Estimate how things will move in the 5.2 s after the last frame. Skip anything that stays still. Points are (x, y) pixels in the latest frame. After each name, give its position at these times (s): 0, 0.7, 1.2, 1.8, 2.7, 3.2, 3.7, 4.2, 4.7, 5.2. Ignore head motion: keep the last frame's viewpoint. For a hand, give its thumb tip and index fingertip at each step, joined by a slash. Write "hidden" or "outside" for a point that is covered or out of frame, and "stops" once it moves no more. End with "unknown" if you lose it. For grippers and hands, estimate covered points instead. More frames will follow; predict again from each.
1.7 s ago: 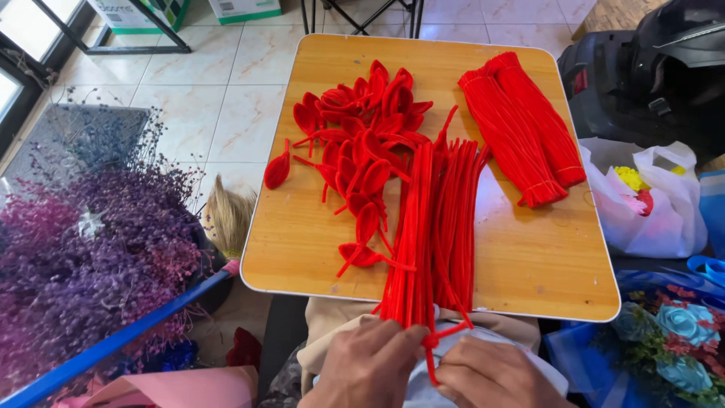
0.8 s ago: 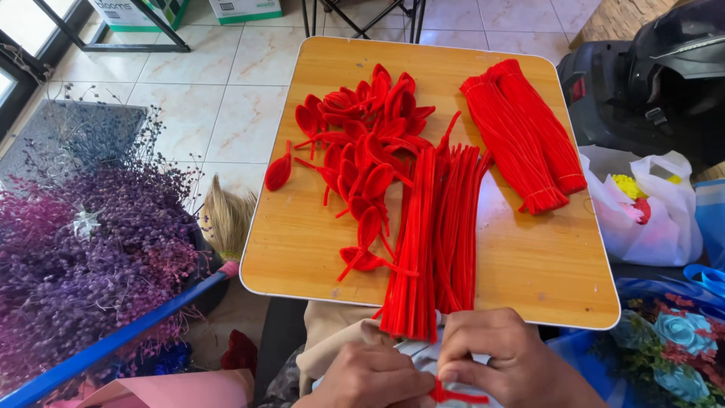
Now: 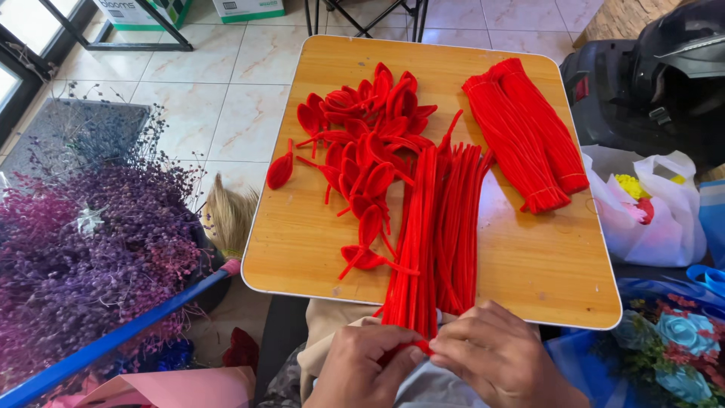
red pipe-cleaner petal: (417, 348) (407, 360) (406, 361) (409, 325) (427, 308) (427, 346) (443, 361) (439, 336) (438, 329) (412, 339)
left hand: (426, 350)/(429, 352) (425, 366)/(408, 385) (420, 363)/(398, 378) (415, 334)/(417, 322) (422, 303)/(422, 323) (434, 331)/(436, 348) (451, 342)/(442, 379) (431, 346)/(416, 379) (422, 349)/(410, 370) (383, 342)/(375, 346)
right hand: (432, 360)/(434, 344) (427, 367)/(430, 355) (427, 362)/(427, 355) (414, 348)/(410, 366) (428, 321)/(418, 346) (439, 333)/(420, 316) (458, 346)/(441, 336) (465, 324)/(442, 299) (417, 334)/(424, 328) (431, 355)/(409, 316)

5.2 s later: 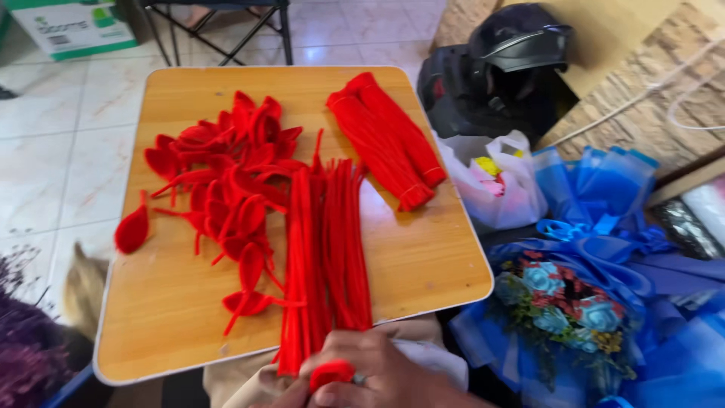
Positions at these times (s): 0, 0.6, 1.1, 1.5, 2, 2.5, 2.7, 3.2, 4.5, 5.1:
red pipe-cleaner petal: (331, 374) (350, 373) (355, 354) (342, 373) (329, 361) (302, 290) (293, 268) (287, 276) stops
red pipe cleaner: hidden hidden hidden hidden hidden hidden hidden hidden (349, 350) (335, 384)
loose bunch of red pipe cleaners: (323, 255) (323, 255) (323, 255) (323, 255) (323, 255) (343, 261) (352, 269) (354, 267) stops
right hand: (328, 393)/(310, 357) (336, 375)/(348, 368) (330, 368)/(330, 357) (491, 216)/(482, 234) (410, 258)/(399, 271) (314, 286)/(320, 283) (341, 286)/(334, 289) (346, 312)/(350, 304) (405, 351)/(387, 344) (343, 382)/(335, 352)

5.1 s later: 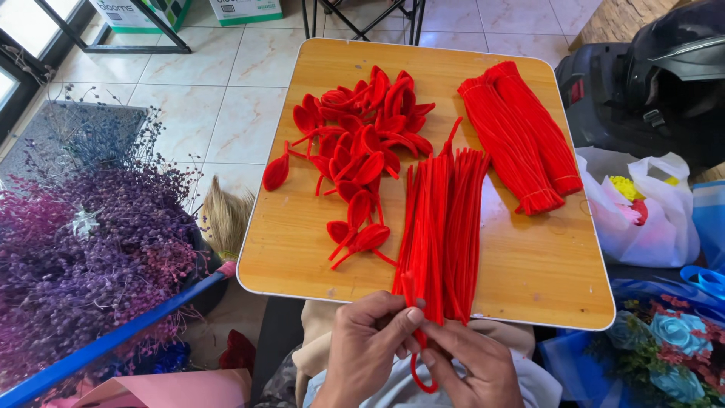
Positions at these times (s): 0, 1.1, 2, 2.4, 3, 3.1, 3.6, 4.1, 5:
red pipe cleaner: (419, 351) (394, 331) (414, 319) (396, 309) (431, 341) (441, 341) (431, 343) (417, 353) (381, 326)
left hand: (419, 310)/(422, 314) (385, 298)/(388, 317) (411, 297)/(413, 313) (423, 329)/(421, 336) (440, 362)/(408, 362) (446, 367)/(417, 373) (434, 349)/(443, 353) (405, 319)/(408, 332) (361, 293)/(379, 304)
right hand: (425, 352)/(423, 322) (428, 362)/(411, 391) (433, 360)/(423, 374) (422, 360)/(413, 351) (436, 348)/(424, 328) (430, 341)/(429, 335) (441, 337)/(438, 332) (413, 345)/(412, 354) (425, 264)/(424, 255)

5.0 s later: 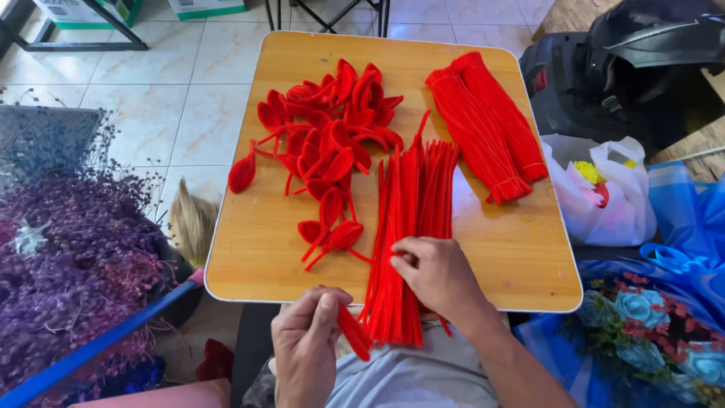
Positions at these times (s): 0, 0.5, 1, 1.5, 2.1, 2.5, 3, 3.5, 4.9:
red pipe cleaner: (351, 330) (321, 308) (283, 322) (349, 337) (361, 352) (356, 354) (314, 333) (312, 333) (322, 327)
red pipe cleaner: hidden (350, 325) (377, 368) (404, 401) (398, 393) (401, 386) (360, 341) (357, 341) (368, 345)
left hand: (330, 298)/(349, 307) (334, 295)/(345, 295) (277, 294)/(291, 294) (378, 332)/(384, 327) (392, 341)/(387, 371) (386, 341)/(389, 359) (339, 320)/(351, 324) (338, 320)/(350, 324) (355, 310)/(357, 333)
right hand: (395, 263)/(394, 254) (382, 367)/(375, 365) (466, 369)/(448, 357) (412, 354)/(423, 334) (403, 363)/(399, 357) (408, 364)/(398, 354) (406, 373)/(379, 394) (406, 384)/(388, 388) (372, 340)/(376, 354)

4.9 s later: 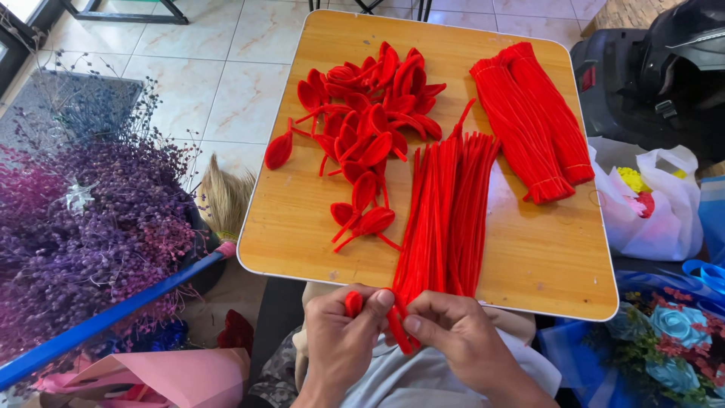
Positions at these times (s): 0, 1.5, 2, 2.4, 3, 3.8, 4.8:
red pipe cleaner: (353, 303) (404, 313) (397, 322) (368, 330) (374, 327) (384, 341) (395, 378)
red pipe cleaner: (398, 325) (399, 293) (402, 339) (388, 321) (398, 314) (398, 337) (403, 373)
red pipe cleaner: hidden hidden hidden hidden (390, 381) (377, 297) (456, 292)
left hand: (388, 290)/(387, 313) (403, 300)/(396, 277) (398, 303)/(399, 296) (373, 285)/(376, 283) (373, 279)/(372, 281) (381, 305)/(395, 292) (434, 343)/(442, 329)
right hand: (402, 321)/(405, 335) (412, 325)/(410, 326) (409, 329)/(412, 318) (434, 253)/(448, 264) (425, 366)/(430, 365) (408, 322)/(408, 327) (466, 294)/(451, 313)

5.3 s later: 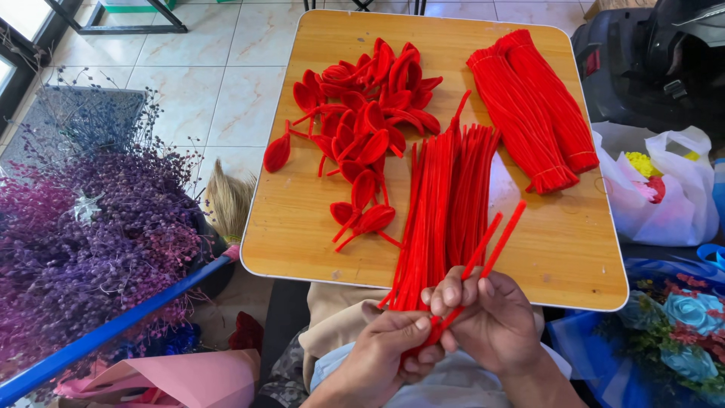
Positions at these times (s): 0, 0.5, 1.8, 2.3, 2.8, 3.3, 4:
red pipe cleaner: (412, 351) hidden hidden hidden hidden (405, 393) (385, 328)
red pipe cleaner: (419, 346) hidden hidden hidden hidden (418, 386) (401, 319)
red pipe cleaner: (470, 283) (485, 283) (478, 337) (477, 367) (474, 314) (463, 320) (370, 280)
left hand: (433, 321)/(453, 346) (443, 332)/(457, 356) (442, 338)/(447, 370) (440, 367)/(438, 395) (442, 342)/(434, 354) (443, 363)/(440, 383) (382, 290)/(381, 300)
right hand: (483, 284)/(467, 305) (504, 287)/(492, 311) (463, 356)/(443, 341) (461, 374)/(443, 371) (451, 334)/(451, 337) (443, 360)/(443, 361) (461, 313)/(463, 322)

